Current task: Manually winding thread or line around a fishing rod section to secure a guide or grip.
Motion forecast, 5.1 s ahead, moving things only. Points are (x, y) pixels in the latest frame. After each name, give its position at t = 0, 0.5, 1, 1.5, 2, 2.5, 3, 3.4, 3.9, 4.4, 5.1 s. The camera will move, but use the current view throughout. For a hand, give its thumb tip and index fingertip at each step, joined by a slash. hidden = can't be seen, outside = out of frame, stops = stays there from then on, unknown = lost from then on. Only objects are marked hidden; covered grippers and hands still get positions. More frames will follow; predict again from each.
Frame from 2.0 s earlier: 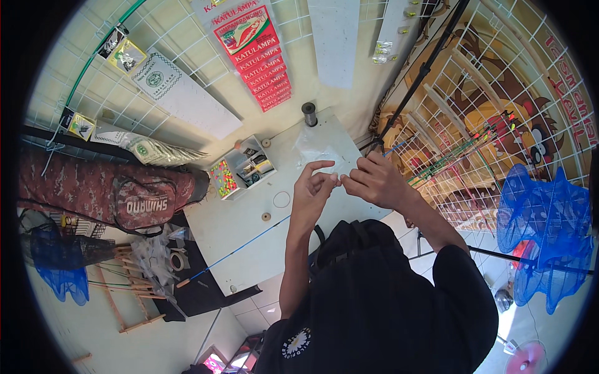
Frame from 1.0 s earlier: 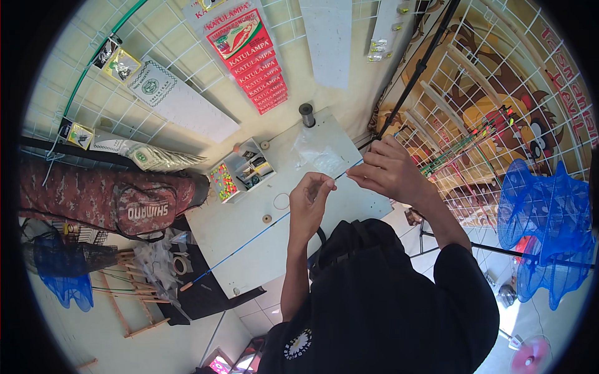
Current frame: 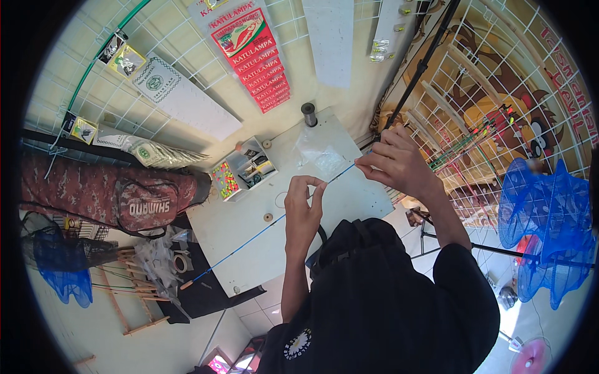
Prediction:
blue fishing rod with wooden handle: (283, 217) (268, 224) (239, 228) (199, 227) (178, 214) (164, 208) (140, 202) (124, 194) (106, 191) (88, 208) (118, 181)
left hand: (325, 185)/(319, 187) (317, 171)/(312, 164) (281, 182)/(282, 179) (213, 210)/(216, 208) (197, 213)/(200, 219) (201, 210)/(203, 207) (192, 220)/(198, 222) (177, 209)/(184, 208) (146, 200)/(158, 193) (125, 198)/(137, 192) (179, 194)/(183, 183)
right hand: (364, 171)/(364, 162) (360, 151)/(364, 143) (292, 176)/(286, 171) (255, 159)/(254, 153) (231, 140)/(230, 132) (225, 87)/(232, 77) outside (135, 152)/(139, 101) (205, 230)/(207, 220) (224, 230)/(221, 215) (252, 216)/(251, 205)

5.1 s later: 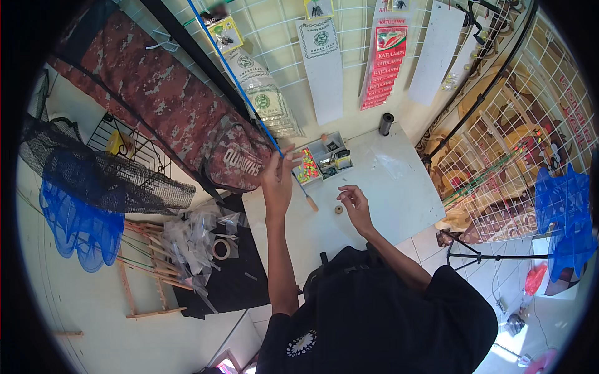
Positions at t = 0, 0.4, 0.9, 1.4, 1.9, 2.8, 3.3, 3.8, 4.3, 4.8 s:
blue fishing rod with wooden handle: (251, 107) (254, 118) (224, 112) (218, 103) (241, 116) (272, 137) stops
small wooden line spool: (339, 209) (339, 209) (339, 209) (339, 209) (339, 209) (340, 209) (340, 218) (333, 239) (305, 258) (300, 262)
left hand: (289, 155)/(292, 147) (295, 167)/(298, 163) (269, 152)/(276, 148) (258, 135)/(264, 130) (280, 155)/(284, 152) (292, 165)/(274, 153) (331, 223)/(325, 213) (330, 242)/(329, 232) (307, 263)/(300, 253) (305, 268)/(293, 258)
right hand: (339, 200)/(338, 190) (312, 202)/(312, 182) (328, 221)/(323, 218) (340, 232)/(341, 232) (343, 235)/(342, 220) (341, 217)/(339, 206) (343, 225)/(344, 208) (340, 245)/(335, 231) (346, 237)/(343, 233) (379, 207)/(385, 200)

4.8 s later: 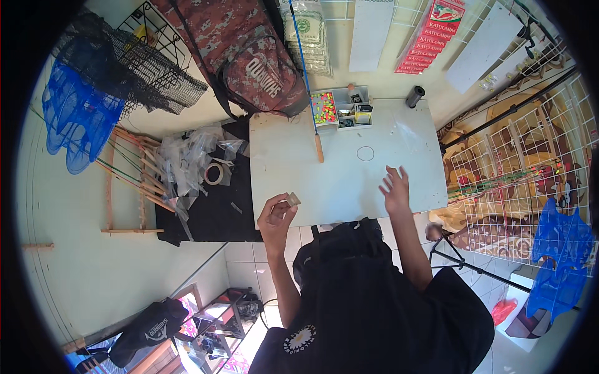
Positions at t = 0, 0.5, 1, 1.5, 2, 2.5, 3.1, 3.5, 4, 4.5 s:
small wooden line spool: (293, 199) (292, 193) (286, 174) (331, 187) (323, 189) (317, 189) (305, 179) (300, 182) (310, 196) (310, 199)
left hand: (296, 208)/(286, 194) (295, 204)/(281, 189) (283, 181)/(275, 169) (328, 190)/(325, 178) (320, 189)/(319, 182) (314, 188)/(312, 185) (300, 179)/(300, 174) (293, 183)/(294, 180) (305, 195)/(305, 188) (305, 200)/(305, 191)
right hand: (387, 169)/(394, 166) (307, 194)/(292, 183) (318, 220)/(314, 224) (343, 171)/(344, 170) (334, 170)/(335, 172) (329, 168)/(332, 171) (316, 215)/(320, 215) (310, 206)/(316, 204) (312, 204)/(314, 202) (312, 193)/(314, 191)

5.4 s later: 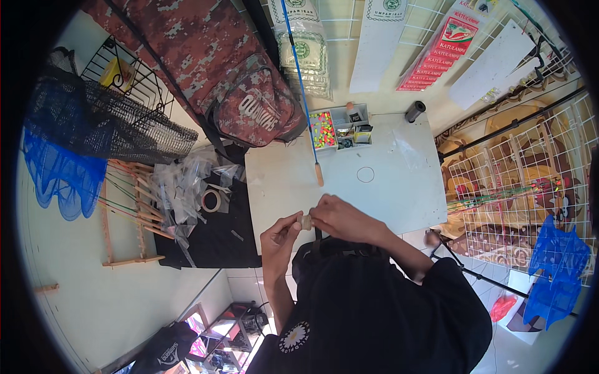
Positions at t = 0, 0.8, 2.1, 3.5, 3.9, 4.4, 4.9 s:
small wooden line spool: (305, 223) (302, 199) (316, 181) (325, 185) (326, 188) (324, 186) (322, 183)
left hand: (299, 224)/(299, 213) (300, 199)/(301, 197) (315, 184)/(313, 176) (324, 180)/(326, 188) (324, 179)/(326, 191) (325, 189)/(322, 179) (322, 183)/(319, 180)
right hand: (314, 226)/(316, 223) (313, 206)/(314, 204) (315, 162)/(318, 151) (331, 168)/(328, 160) (329, 190)/(331, 180) (327, 185)/(328, 181) (354, 181)/(357, 173)

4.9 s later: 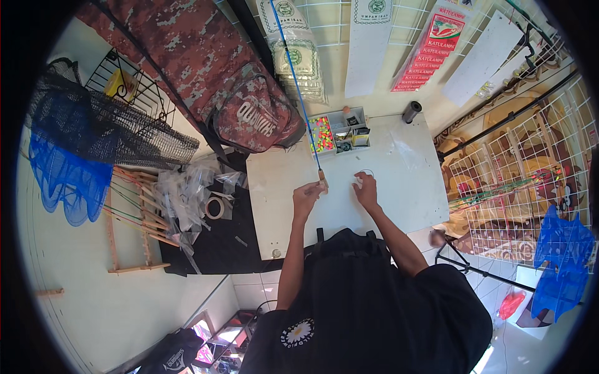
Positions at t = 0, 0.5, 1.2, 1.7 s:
thin dark rubber band: (367, 175) (352, 178) (332, 181) (327, 184)
right hand: (355, 184)/(357, 176) (359, 183)/(361, 180) (330, 188)/(329, 173) (324, 190)/(320, 171)

